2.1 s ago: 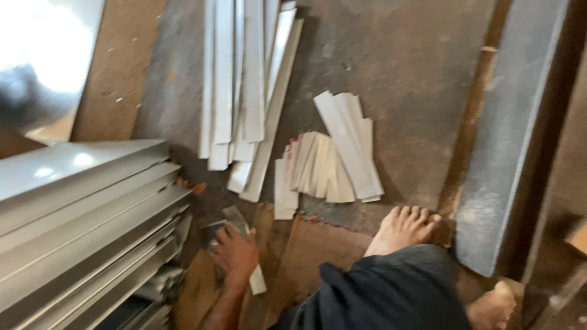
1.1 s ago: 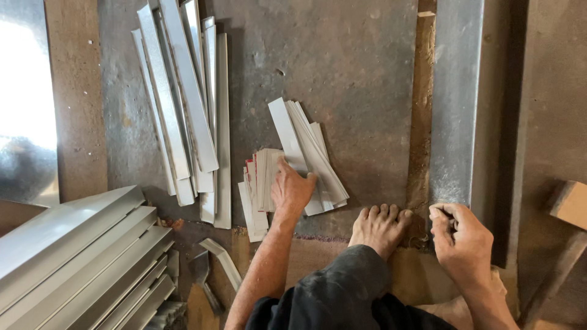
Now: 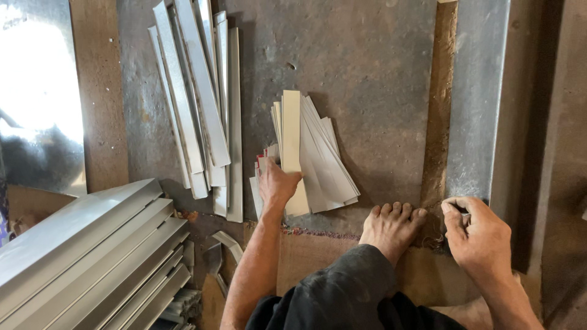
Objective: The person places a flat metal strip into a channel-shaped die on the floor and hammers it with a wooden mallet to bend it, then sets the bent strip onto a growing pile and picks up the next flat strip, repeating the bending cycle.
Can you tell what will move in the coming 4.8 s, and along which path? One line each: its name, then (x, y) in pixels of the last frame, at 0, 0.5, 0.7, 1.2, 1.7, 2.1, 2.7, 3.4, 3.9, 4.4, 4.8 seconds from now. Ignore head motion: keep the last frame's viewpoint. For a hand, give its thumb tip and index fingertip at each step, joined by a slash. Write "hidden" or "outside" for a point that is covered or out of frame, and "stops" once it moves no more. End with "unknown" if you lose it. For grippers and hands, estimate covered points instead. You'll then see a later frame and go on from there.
flat metal strip: (293, 151) (298, 156) (307, 148) (414, 108) (512, 107) (449, 126) (427, 115) (458, 90) (463, 88) (463, 89) (469, 129)
large wooden mallet: outside outside outside outside outside outside outside (583, 227) outside outside (540, 181)
small dark marking tool: (461, 214) (448, 212) (453, 205) (468, 184) (503, 202) (472, 219) hidden hidden hidden hidden hidden
left hand: (300, 175)/(276, 161) (305, 171)/(301, 168) (324, 167)/(326, 166) (468, 148)/(487, 126) (573, 128)/(558, 153) (466, 103)/(455, 127) (442, 99)/(430, 112) (478, 76)/(463, 94) (480, 74)/(468, 89) (481, 75)/(469, 89) (484, 123)/(469, 137)
right hand: (446, 206)/(448, 201) (428, 207)/(427, 202) (393, 219)/(408, 187) (426, 210)/(455, 180) (487, 202)/(505, 184) (461, 222)/(480, 196) (531, 252)/(555, 238) (554, 285)/(559, 290) (565, 271)/(571, 262) outside (528, 252)/(536, 265)

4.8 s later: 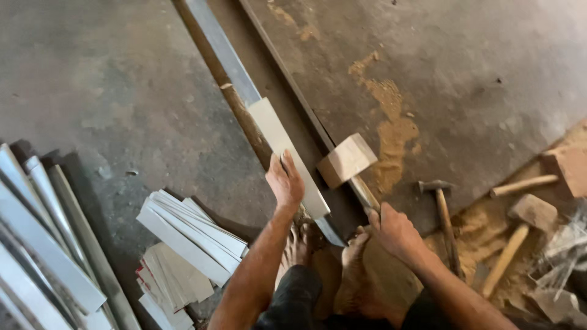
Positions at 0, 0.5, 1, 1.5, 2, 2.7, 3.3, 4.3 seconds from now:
flat metal strip: (290, 157) (306, 185) (307, 187) (305, 186) (305, 186) (301, 189) stops
large wooden mallet: (350, 167) (351, 165) (323, 120) (340, 95) (443, 109) (343, 186) (359, 156) (325, 102)
left hand: (287, 150)/(288, 162) (297, 166)/(301, 171) (269, 130)/(282, 147) (268, 130)/(278, 148) (266, 129)/(278, 146) (264, 133)/(277, 141) stops
right hand: (368, 215)/(379, 220) (363, 202)/(373, 207) (357, 168)/(358, 177) (355, 157)/(357, 159) (361, 173)/(357, 182) (386, 227)/(386, 227) (359, 214)/(370, 214) (339, 167)/(349, 172)

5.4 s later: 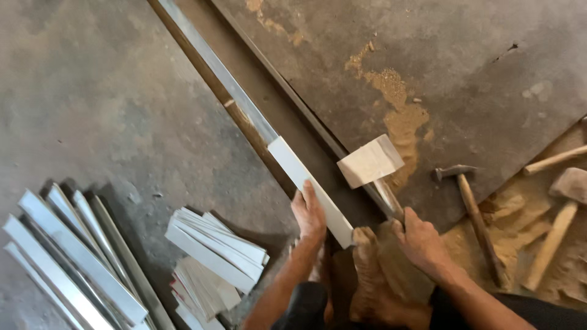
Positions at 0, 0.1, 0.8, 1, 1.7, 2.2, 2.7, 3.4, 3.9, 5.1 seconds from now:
flat metal strip: (313, 192) (313, 190) (286, 157) (285, 156) (299, 208) (319, 162) (285, 167) (277, 141) (278, 143) (313, 180)
large wooden mallet: (372, 168) (371, 165) (474, 128) (396, 158) (406, 157) (406, 157) (406, 157) (410, 160) (454, 192) (354, 162)
left hand: (305, 178)/(313, 185) (305, 180)/(314, 188) (278, 145)/(287, 160) (277, 145)/(286, 157) (326, 203)/(318, 200) (315, 187)/(309, 178) (296, 185)/(292, 185) (292, 165)/(293, 162) (294, 166)/(294, 167) (327, 202)/(329, 201)
right hand: (393, 214)/(405, 212) (393, 212)/(402, 212) (404, 205)/(403, 201) (407, 212)/(410, 211) (372, 203)/(362, 193) (336, 181)/(330, 179) (401, 187)/(402, 180) (411, 211)/(419, 222) (402, 223)/(403, 220) (384, 208)/(400, 210)

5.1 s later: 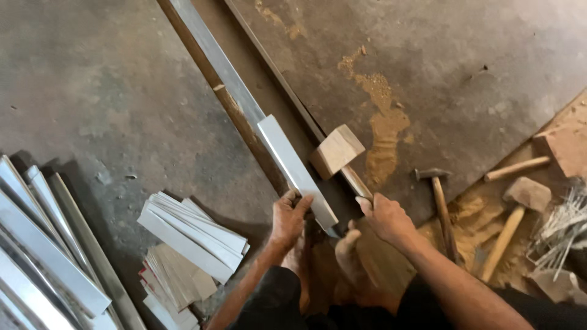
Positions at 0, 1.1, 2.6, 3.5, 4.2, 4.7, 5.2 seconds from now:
flat metal strip: (298, 172) (304, 185) (302, 183) (302, 184) (297, 180) (271, 160) (267, 168)
large wooden mallet: (340, 158) (306, 122) (343, 155) (449, 89) (354, 142) (412, 149) (432, 191)
left hand: (310, 195)/(312, 194) (277, 142)/(281, 144) (275, 140)/(278, 142) (277, 139)/(278, 141) (278, 151)/(285, 160) (256, 129)/(259, 139) (252, 136)/(255, 154)
right hand: (363, 204)/(376, 207) (350, 165)/(352, 177) (384, 209)/(384, 210) (363, 171)/(363, 173) (375, 200)/(373, 198) (390, 241)/(394, 230) (375, 247)/(376, 249)

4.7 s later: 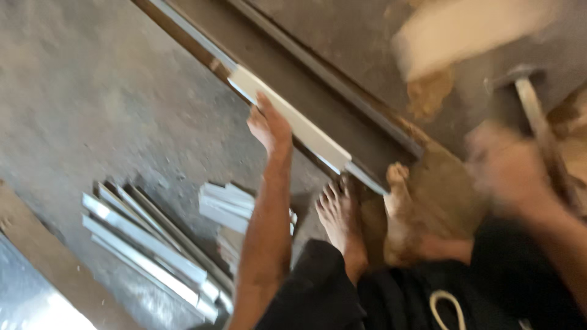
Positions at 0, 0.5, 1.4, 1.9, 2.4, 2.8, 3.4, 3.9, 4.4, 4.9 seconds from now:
flat metal strip: (290, 119) (291, 128) (315, 147) (325, 152) (339, 145) (327, 138) (294, 92) (322, 117) (334, 127) (339, 127)
large wooden mallet: (472, 39) (515, 94) (503, 74) (349, 69) outside outside (526, 8) (543, 64) (397, 50) (281, 35)
left hand: (259, 93)/(272, 100) (261, 100)/(275, 116) (284, 120)/(294, 133) (294, 123)/(306, 139) (304, 119)/(307, 131) (310, 125)/(302, 126) (278, 85)/(276, 82) (305, 107)/(302, 106) (337, 129)/(333, 132) (337, 128)/(331, 132)
right hand: (463, 172)/(468, 155) (443, 182)/(446, 183) (432, 145)/(442, 166) (407, 121)/(409, 130) (420, 99)/(430, 112) (409, 111)/(418, 94) (505, 148)/(500, 149) (525, 195)/(523, 205) (453, 167)/(457, 170) (373, 116)/(384, 119)

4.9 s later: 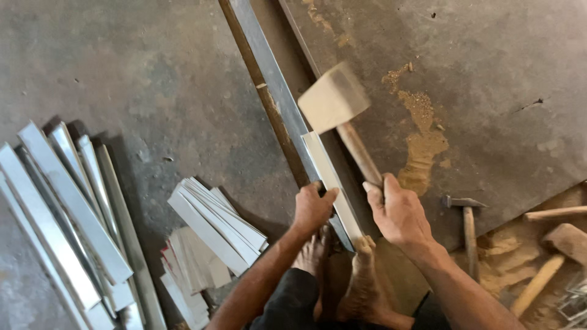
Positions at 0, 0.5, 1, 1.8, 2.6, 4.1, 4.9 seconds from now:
flat metal strip: (335, 189) (334, 193) (329, 187) (299, 202) (299, 199) (298, 196) (313, 181)
large wooden mallet: (338, 106) (398, 181) (406, 173) (411, 153) (466, 151) (435, 164) (416, 150)
left hand: (335, 189)/(326, 190) (313, 136)/(301, 137) (318, 153)/(310, 157) (316, 194)/(317, 178) (316, 195)/(318, 187) (297, 202)/(299, 186) (316, 187)/(316, 170)
right hand: (376, 193)/(381, 198) (395, 241)/(400, 237) (431, 255)/(431, 256) (416, 217)/(410, 231) (413, 241)/(417, 248) (431, 233)/(434, 245) (408, 235)/(416, 230)

